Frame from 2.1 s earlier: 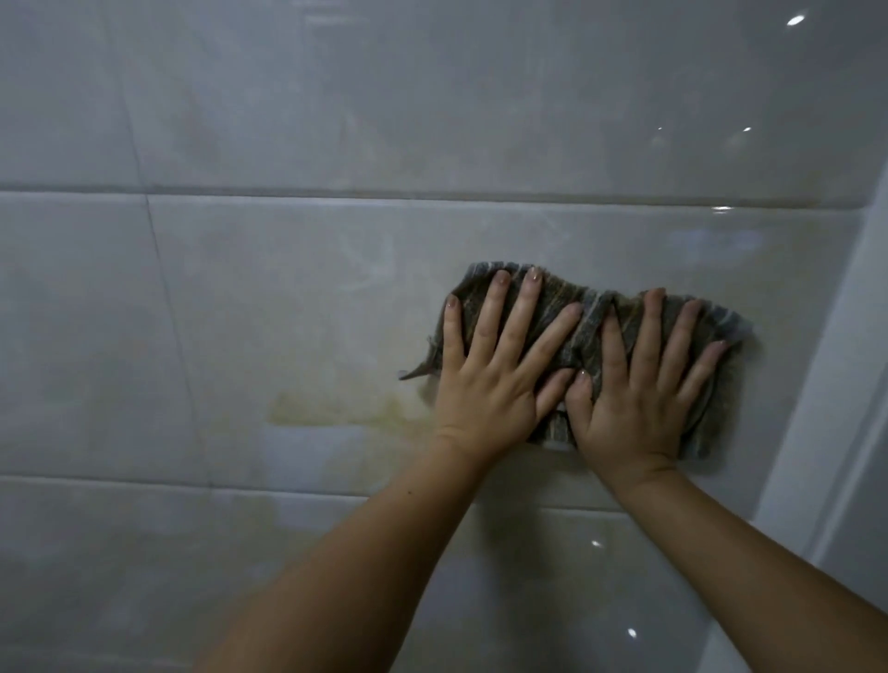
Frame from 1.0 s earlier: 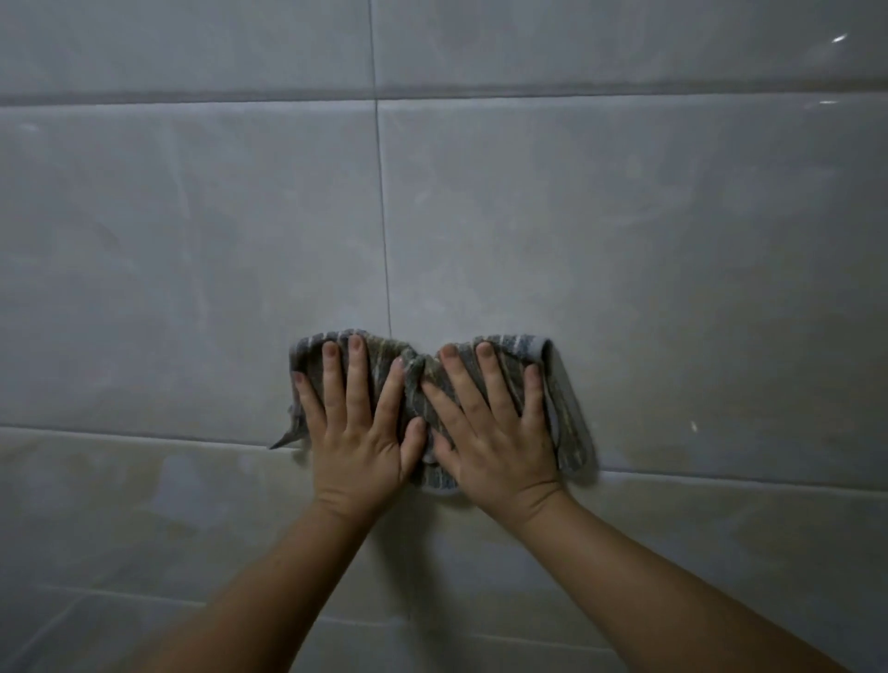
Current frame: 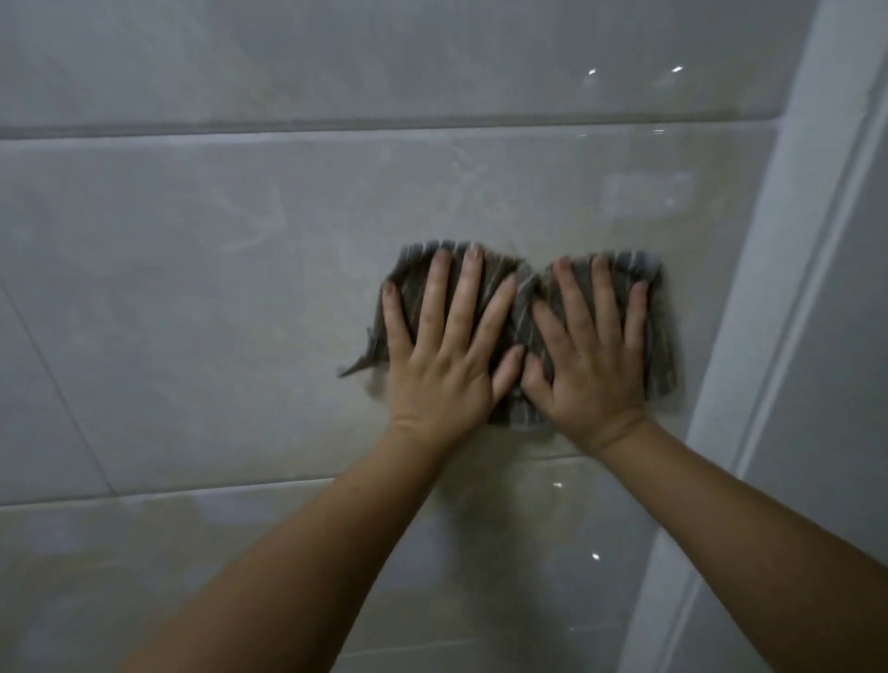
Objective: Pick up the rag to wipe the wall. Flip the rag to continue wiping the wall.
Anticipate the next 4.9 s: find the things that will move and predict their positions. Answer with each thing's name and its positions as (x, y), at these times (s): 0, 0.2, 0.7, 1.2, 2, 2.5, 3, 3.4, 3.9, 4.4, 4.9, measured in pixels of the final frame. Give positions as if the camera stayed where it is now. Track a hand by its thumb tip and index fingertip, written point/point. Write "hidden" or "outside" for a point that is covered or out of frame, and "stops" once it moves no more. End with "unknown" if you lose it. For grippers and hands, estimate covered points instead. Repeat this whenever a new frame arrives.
striped gray-brown rag: (519, 330) (559, 267) (556, 427) (544, 253) (422, 438) (191, 469) (160, 468) (129, 527) (105, 501) (167, 494) (179, 466)
left hand: (519, 332)/(503, 264) (549, 279)/(531, 205) (540, 439)/(539, 384) (529, 268)/(507, 199) (402, 443)/(388, 392) (187, 471)/(154, 419) (156, 472)/(132, 405) (163, 525)/(182, 414) (68, 483)/(144, 473) (116, 469)/(185, 459) (74, 416)/(94, 413)
right hand: (530, 335)/(536, 277) (563, 283)/(571, 217) (558, 432)/(565, 389) (547, 270)/(566, 198) (419, 442)/(426, 398) (209, 471)/(212, 427) (212, 459)/(218, 411) (139, 426)/(127, 452) (150, 458)/(148, 463) (140, 408)/(167, 393) (248, 373)/(260, 364)

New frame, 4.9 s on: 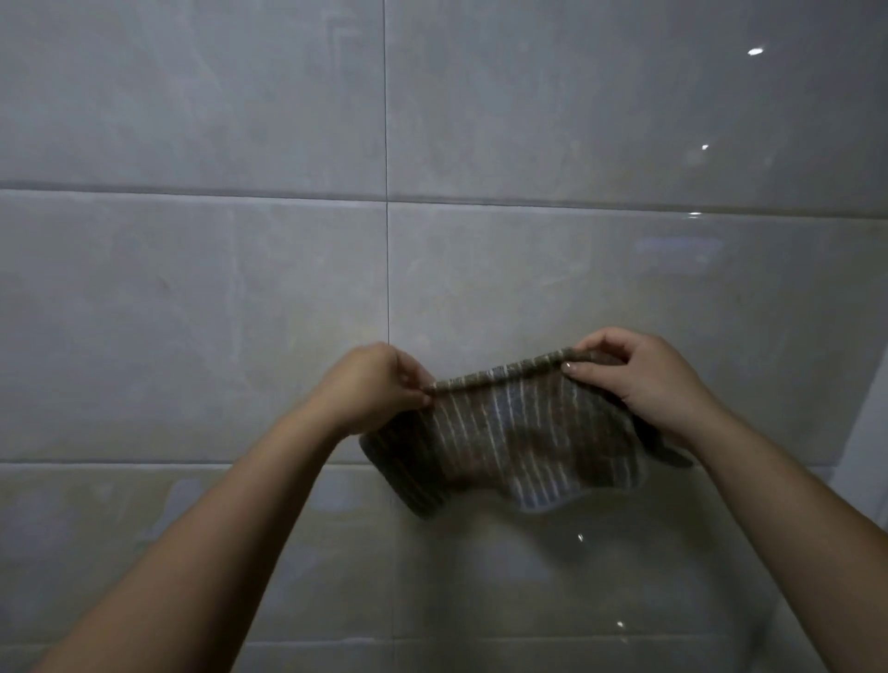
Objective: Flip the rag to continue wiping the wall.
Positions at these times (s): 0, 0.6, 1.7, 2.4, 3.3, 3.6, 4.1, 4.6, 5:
striped gray-brown rag: (511, 433) (497, 394) (448, 379) (441, 530) (536, 530) (633, 444) (646, 493) (711, 500) (604, 530)
left hand: (428, 392)/(436, 392) (455, 387)/(443, 352) (437, 389)/(423, 334) (432, 543)/(422, 496) (535, 542)/(528, 492) (633, 464)/(626, 413) (659, 508)/(662, 458) (717, 518)/(724, 467) (603, 550)/(605, 500)
right hand: (564, 370)/(577, 364) (551, 370)/(561, 358) (461, 373)/(483, 326) (449, 528)/(468, 492) (546, 522)/(561, 484) (640, 444)/(672, 407) (662, 489)/(683, 445) (723, 506)/(755, 464) (618, 532)/(648, 492)

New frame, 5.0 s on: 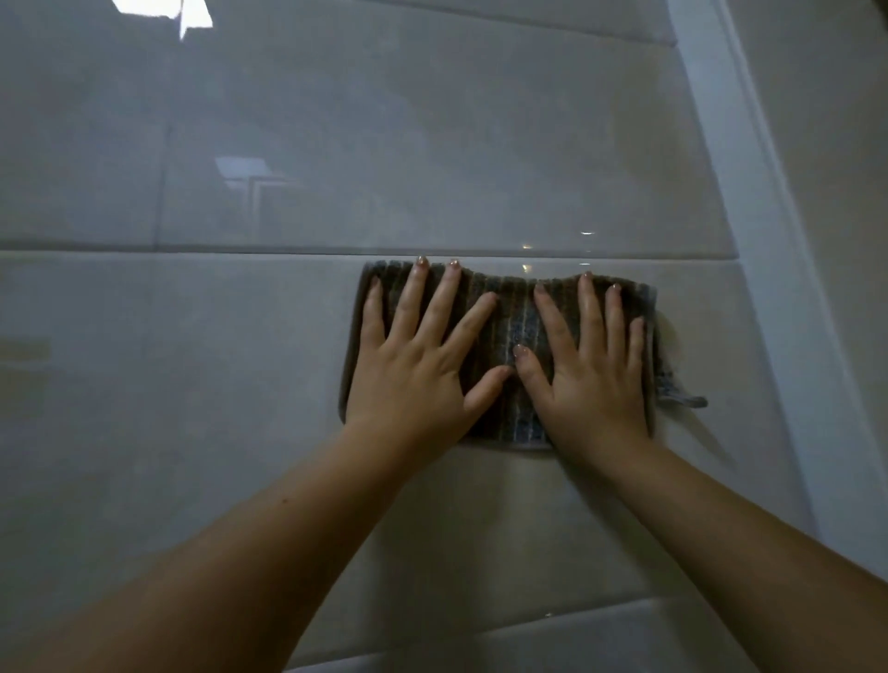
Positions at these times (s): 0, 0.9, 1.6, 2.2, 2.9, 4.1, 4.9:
striped gray-brown rag: (505, 355) (210, 439) (410, 510) (645, 443) (530, 510) outside outside
left hand: (504, 362)/(485, 286) (184, 463)/(173, 367) (405, 531)/(380, 437) (648, 457)/(621, 378) (502, 521)/(492, 433) outside outside
right hand: (523, 351)/(543, 289) (228, 441)/(256, 359) (430, 500)/(439, 424) (663, 440)/(673, 376) (538, 505)/(569, 435) outside outside

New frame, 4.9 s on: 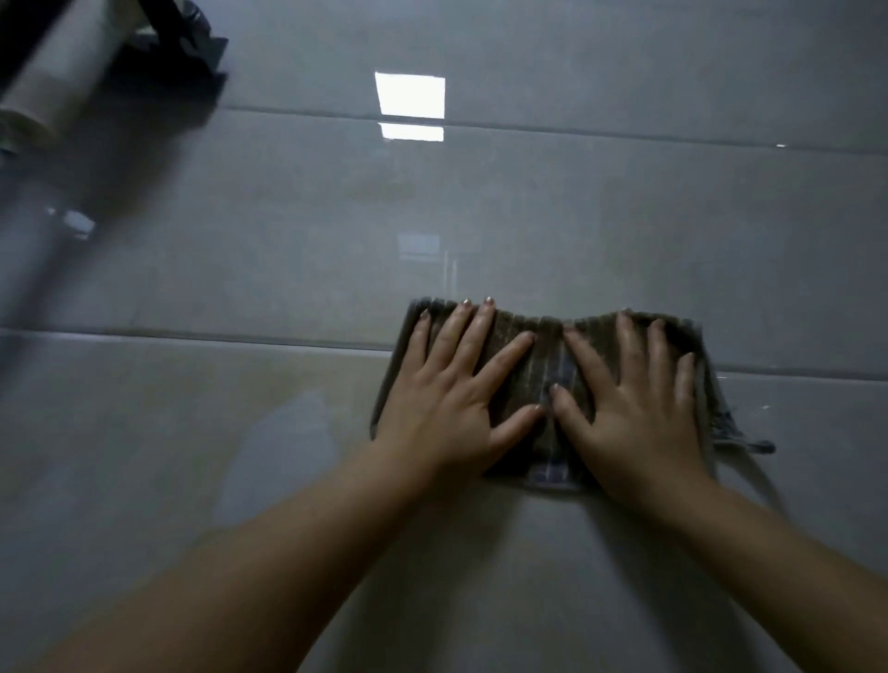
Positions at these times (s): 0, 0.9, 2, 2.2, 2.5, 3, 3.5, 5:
striped gray-brown rag: (544, 397) (282, 381) (90, 469) (32, 486) outside outside (485, 619) (700, 662)
left hand: (528, 389)/(516, 317) (244, 388)/(248, 310) (8, 499)/(16, 409) outside outside outside/(84, 579) (438, 636)/(417, 527) outside/(634, 570)
right hand: (553, 381)/(568, 318) (268, 383)/(300, 316) (32, 496)/(85, 398) outside outside outside/(151, 591) (487, 635)/(499, 531) outside/(723, 580)

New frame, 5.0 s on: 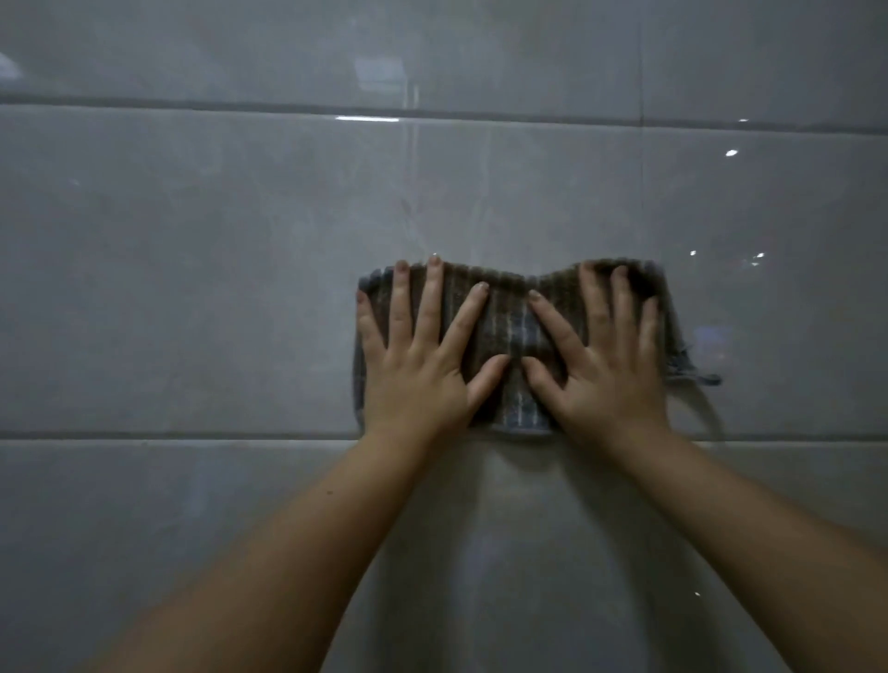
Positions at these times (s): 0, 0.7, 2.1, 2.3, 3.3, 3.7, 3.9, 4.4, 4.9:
striped gray-brown rag: (513, 350) (295, 438) outside outside (229, 528) (275, 584) (353, 487) (433, 575) (515, 570)
left hand: (496, 362)/(474, 292) (255, 446)/(237, 374) outside outside (194, 536)/(160, 469) (249, 594)/(219, 517) (321, 494)/(293, 425) (418, 575)/(396, 498) (484, 579)/(469, 503)
right hand: (531, 362)/(543, 297) (295, 444)/(307, 373) outside outside (230, 542)/(231, 471) (288, 582)/(287, 512) (356, 492)/(364, 427) (460, 557)/(462, 492) (532, 569)/(549, 510)

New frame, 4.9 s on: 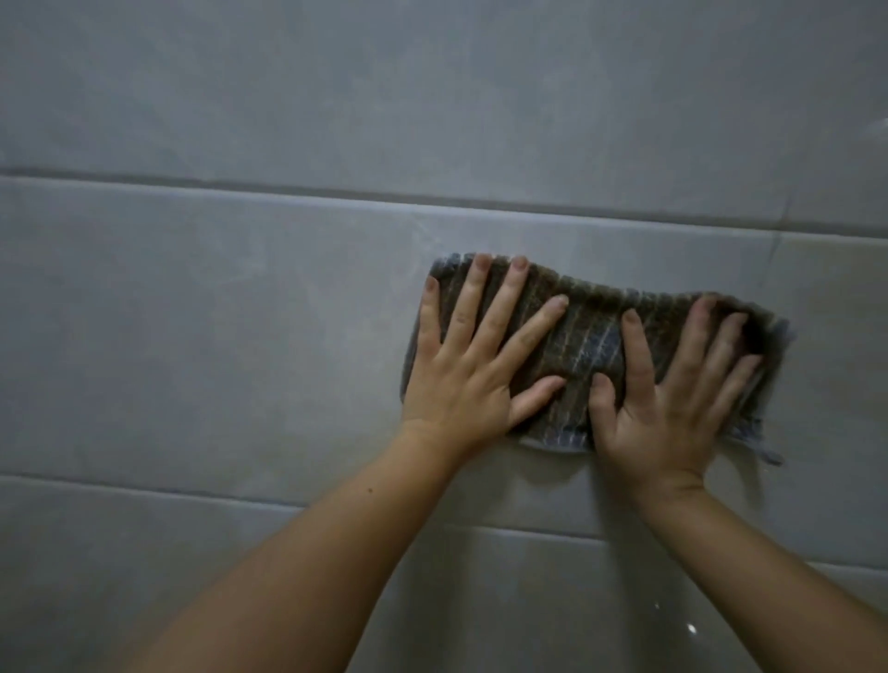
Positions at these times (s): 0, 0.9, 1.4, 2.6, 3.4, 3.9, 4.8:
striped gray-brown rag: (586, 361) (259, 449) (307, 452) (786, 318) outside outside outside
left hand: (551, 367)/(544, 290) (237, 450)/(210, 386) (295, 454)/(267, 391) (779, 321)/(773, 233) outside outside outside
right hand: (603, 364)/(634, 306) (267, 462)/(265, 410) (329, 468)/(323, 422) (799, 334)/(828, 267) outside outside outside

